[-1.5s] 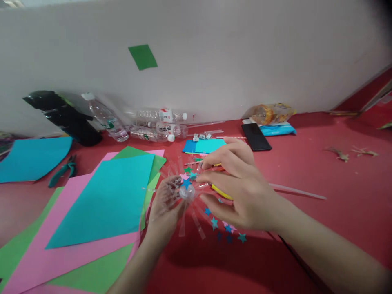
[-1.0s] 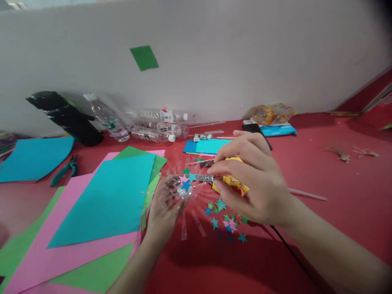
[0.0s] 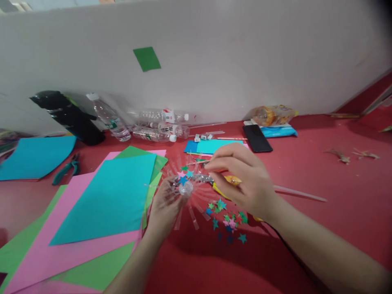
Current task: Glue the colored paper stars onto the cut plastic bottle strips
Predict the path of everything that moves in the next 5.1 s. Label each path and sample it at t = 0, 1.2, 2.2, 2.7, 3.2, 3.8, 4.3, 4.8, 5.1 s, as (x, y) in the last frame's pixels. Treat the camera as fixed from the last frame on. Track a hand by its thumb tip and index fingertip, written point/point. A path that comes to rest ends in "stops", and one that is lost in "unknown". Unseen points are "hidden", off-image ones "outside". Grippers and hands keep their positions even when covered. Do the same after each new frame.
clear plastic bottle top cut into strips, with stars: (186, 188) (193, 190) (193, 191) (192, 191) (190, 190) (189, 189) (190, 188) stops
left hand: (190, 190)/(181, 181) (192, 194)/(188, 181) (192, 196)/(189, 183) (192, 196)/(189, 182) (190, 195)/(185, 181) (191, 195)/(183, 185) (189, 194)/(181, 180) (188, 193)/(186, 179) (187, 194)/(188, 181)
right hand: (213, 172)/(206, 172) (212, 176)/(204, 175) (206, 179)/(204, 185) (206, 182)/(203, 183) (207, 184)/(210, 184) (206, 184)/(209, 187) (218, 175)/(217, 180) (217, 178)/(210, 182) (223, 167)/(216, 175)

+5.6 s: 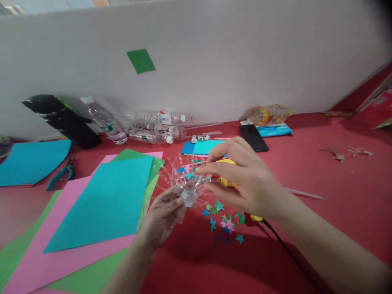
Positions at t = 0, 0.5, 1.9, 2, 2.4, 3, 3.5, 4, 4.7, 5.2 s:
left hand: (184, 198)/(186, 184) (184, 200)/(188, 185) (184, 200)/(182, 188) (184, 201)/(180, 187) (184, 198)/(177, 183) (181, 196)/(176, 182) (182, 200)/(181, 185) unknown
right hand: (209, 178)/(200, 176) (206, 184)/(202, 181) (219, 179)/(215, 184) (224, 170)/(220, 178) (217, 181)/(215, 190) (207, 189)/(199, 194) (211, 180)/(196, 184) (211, 190)/(198, 188) (211, 190)/(193, 188) (198, 189)/(199, 191)

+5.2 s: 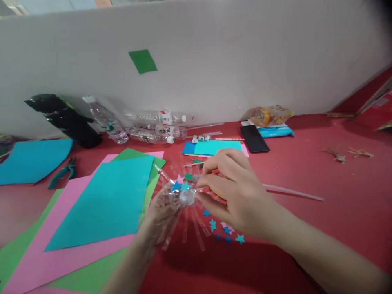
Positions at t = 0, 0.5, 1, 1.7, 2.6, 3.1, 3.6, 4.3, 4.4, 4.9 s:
left hand: (184, 201)/(180, 188) (187, 201)/(181, 182) (185, 201)/(179, 185) (185, 199)/(178, 183) (184, 199)/(177, 189) (185, 198)/(176, 184) (189, 200)/(183, 180) (149, 176)/(156, 172) (154, 178)/(157, 172) (180, 206)/(185, 201)
right hand: (200, 190)/(200, 191) (204, 188)/(205, 192) (204, 186)/(210, 192) (200, 195)/(200, 194) (203, 190)/(199, 194) (202, 181)/(201, 167) (204, 178)/(196, 170) (202, 188)/(194, 169) (203, 182)/(198, 164) (225, 196)/(226, 200)

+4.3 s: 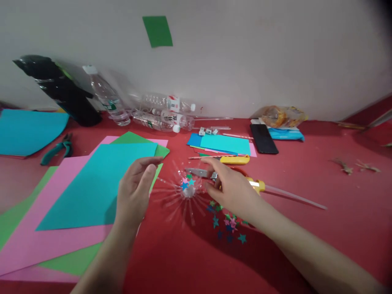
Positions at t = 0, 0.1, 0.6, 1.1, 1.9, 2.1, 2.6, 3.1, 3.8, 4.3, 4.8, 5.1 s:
yellow hot glue gun: (255, 185) (255, 185) (255, 185) (255, 185) (255, 185) (255, 185) (255, 185) (251, 186) (282, 209) (270, 235) (268, 231) (265, 229)
red paper star: hidden hidden hidden hidden (227, 216) (225, 226) (216, 221) (179, 184) (194, 200) (201, 204) stops
left hand: (155, 164)/(162, 161) (160, 167)/(163, 161) (187, 200)/(193, 195) (172, 196)/(179, 191) (218, 220)/(221, 221) (220, 225)/(220, 240) (215, 222)/(216, 242) (175, 187)/(175, 197) (191, 202)/(193, 211) (196, 206)/(198, 218) stops
right hand: (208, 183)/(202, 162) (211, 177)/(207, 157) (231, 194)/(230, 197) (215, 222)/(219, 222) (232, 210)/(235, 223) (235, 230)/(232, 235) (233, 230)/(223, 223) (248, 189)/(260, 201) (259, 221)/(249, 220) (252, 243)/(238, 234) (249, 239)/(246, 246) (250, 239)/(250, 248)

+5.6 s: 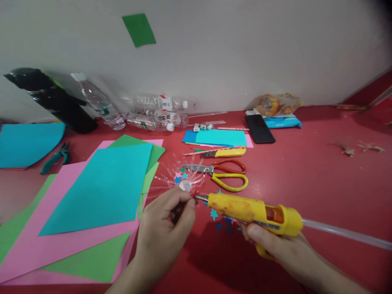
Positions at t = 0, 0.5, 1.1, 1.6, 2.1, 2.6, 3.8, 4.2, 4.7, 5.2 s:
yellow hot glue gun: (258, 216) (258, 217) (260, 172) (251, 177) stops
red paper star: (195, 194) (195, 195) (191, 191) (192, 194) (195, 210) (193, 183) (190, 186) stops
left hand: (188, 201)/(192, 214) (189, 201)/(193, 213) (186, 192)/(190, 203) (191, 195)/(191, 205) (196, 209)/(192, 217) (176, 191)/(181, 188) (181, 193)/(189, 184) (179, 194)/(188, 184) (183, 193)/(189, 184) (182, 191)/(190, 186)
right hand: (243, 226)/(248, 240) (239, 231)/(233, 225) (250, 179)/(251, 188) (244, 181)/(256, 191) (201, 211)/(200, 214) (199, 184)/(198, 188) (196, 188)/(193, 193) (196, 190)/(192, 192) (194, 186)/(195, 187) (193, 187)/(196, 188)

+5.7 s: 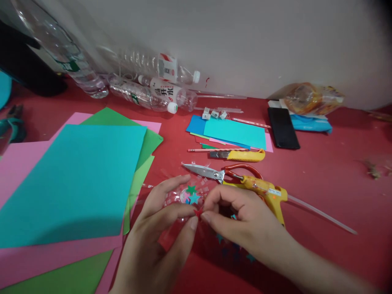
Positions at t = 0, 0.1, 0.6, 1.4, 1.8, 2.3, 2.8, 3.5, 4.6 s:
left hand: (184, 216)/(198, 217) (183, 215)/(197, 216) (189, 217)/(202, 217) (186, 207)/(193, 217) (184, 206)/(188, 218) (187, 209)/(194, 216) (188, 207)/(194, 214) (186, 209)/(193, 217) (174, 207)/(184, 202)
right hand: (205, 216)/(209, 222) (206, 216)/(208, 221) (205, 215)/(207, 224) (203, 215)/(202, 223) (203, 214)/(202, 223) (204, 213)/(204, 224) (204, 212)/(203, 221) (204, 214)/(204, 224) (208, 214)/(203, 215)

